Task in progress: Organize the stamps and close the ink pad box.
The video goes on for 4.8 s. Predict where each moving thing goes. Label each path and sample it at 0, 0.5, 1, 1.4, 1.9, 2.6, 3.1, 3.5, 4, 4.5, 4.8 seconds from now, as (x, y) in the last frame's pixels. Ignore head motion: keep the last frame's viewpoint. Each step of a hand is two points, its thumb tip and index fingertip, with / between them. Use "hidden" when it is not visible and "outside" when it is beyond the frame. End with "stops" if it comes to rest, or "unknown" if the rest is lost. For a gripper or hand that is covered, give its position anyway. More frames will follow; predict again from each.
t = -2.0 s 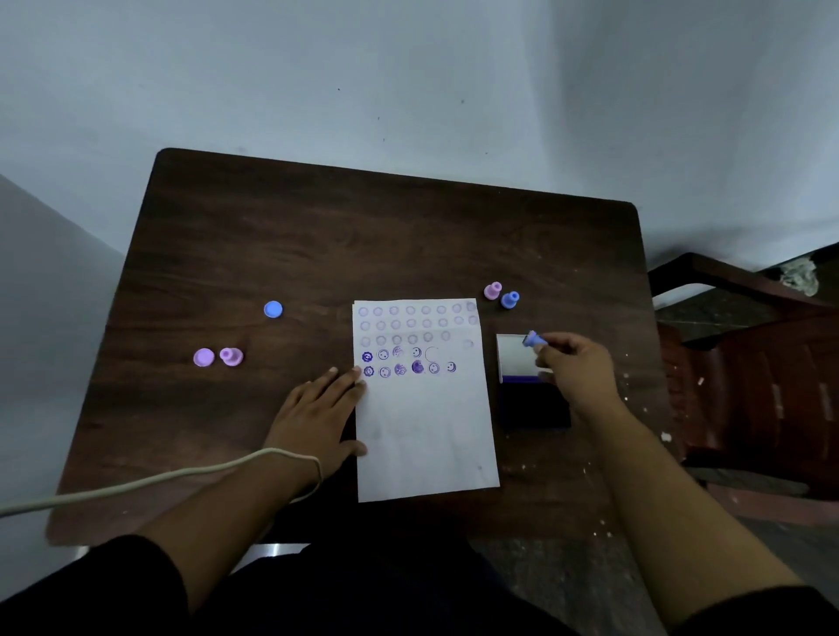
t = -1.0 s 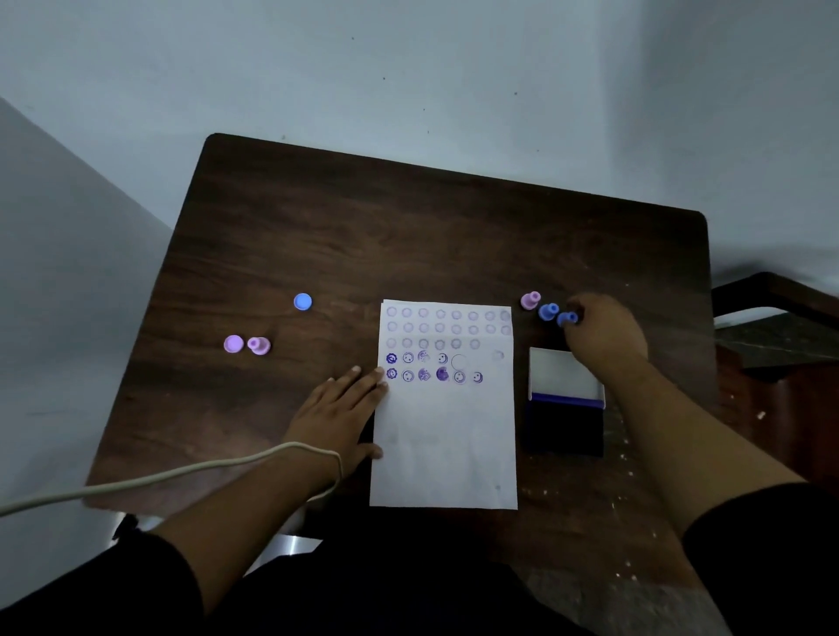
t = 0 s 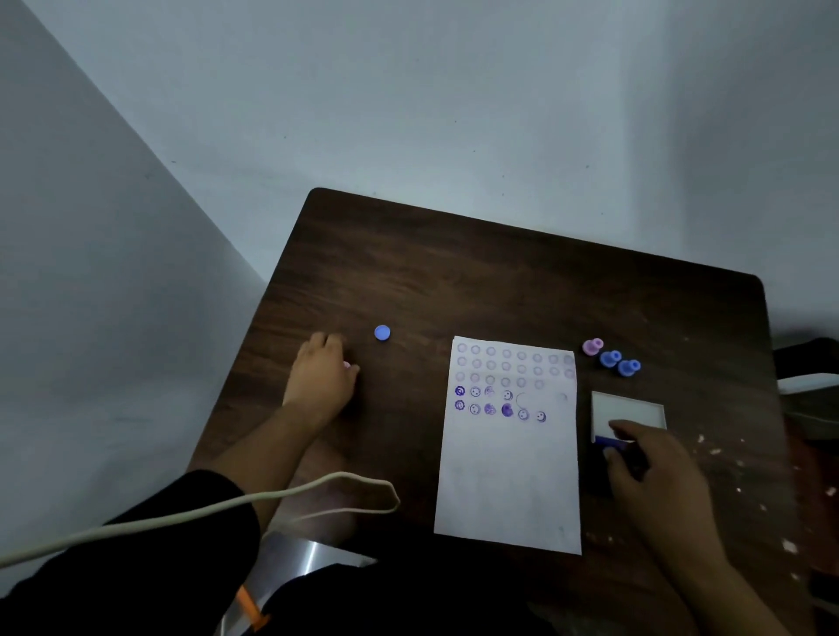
pink stamp: (346, 365) (368, 378) (477, 439) (604, 449) (618, 457) (612, 455) (612, 455) (612, 449) (562, 416) stops
left hand: (351, 370)/(339, 349) (374, 380)/(370, 378) (487, 443)/(488, 411) (485, 476)/(487, 414) (454, 490)/(453, 407) stops
right hand: (611, 461)/(615, 429) (476, 440)/(470, 422) (474, 434)/(478, 427) (598, 444)/(608, 450) (619, 453)/(617, 459) (612, 452)/(624, 451) (610, 455)/(624, 451) (606, 443)/(614, 450) (559, 410)/(565, 417) (552, 413)/(564, 411) (553, 417)/(566, 408)

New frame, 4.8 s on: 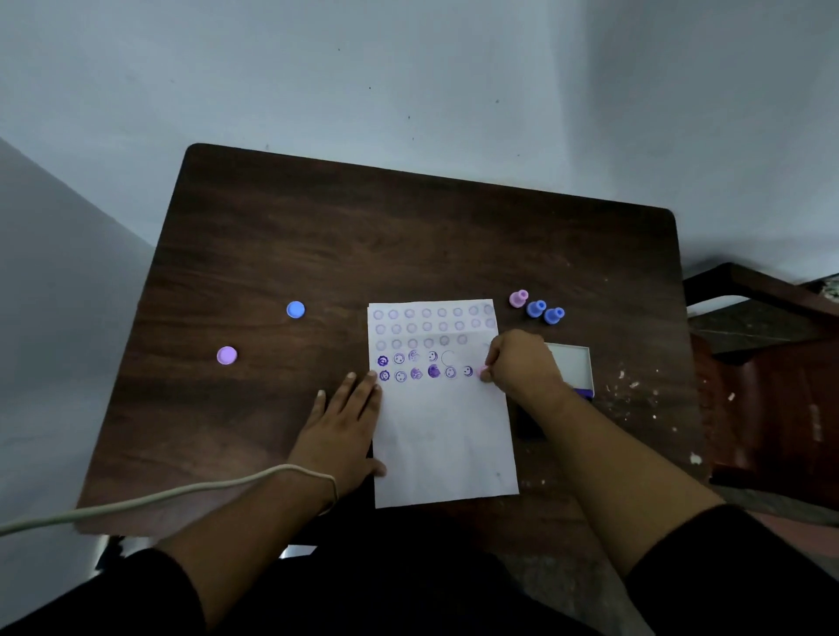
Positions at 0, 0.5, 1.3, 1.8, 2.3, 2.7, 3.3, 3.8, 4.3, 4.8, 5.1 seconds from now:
pink stamp: (485, 372) (484, 373) (518, 361) (595, 340) (574, 325) stops
left hand: (386, 464)/(376, 380) (386, 464)/(376, 381) (386, 464)/(376, 381) (384, 467)/(376, 382) (384, 466)/(376, 382) (384, 464)/(378, 381) (383, 465)/(377, 381) (384, 467)/(378, 381) (395, 416)/(395, 350) (376, 484)/(380, 416) (373, 477)/(382, 422)
right hand: (482, 375)/(495, 365) (484, 373)/(494, 365) (518, 354)/(521, 355) (587, 333)/(598, 328) (570, 320)/(577, 322) (566, 321)/(569, 322) (585, 359)/(595, 338) (513, 410)/(514, 386) (496, 372)/(498, 350) (578, 393)/(601, 380) (600, 376)/(605, 370)

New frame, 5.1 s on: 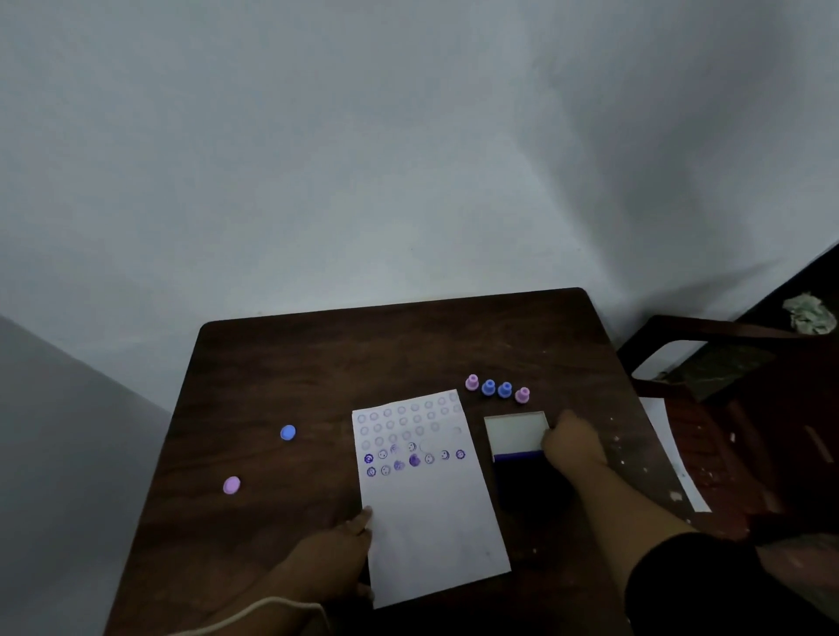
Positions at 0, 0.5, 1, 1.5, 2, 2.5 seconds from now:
ink pad box with hinged lid: (522, 456) (523, 458) (530, 481) (528, 485) stops
left hand: (367, 577)/(372, 521) (373, 545)/(374, 488) (375, 551)/(373, 495) (376, 557)/(372, 496) (377, 570)/(372, 499) (358, 567)/(370, 497)
right hand: (556, 433)/(561, 428) (552, 435)/(546, 425) (568, 481)/(553, 462) (561, 511)/(552, 481) (545, 525)/(533, 447) (536, 514)/(514, 450)

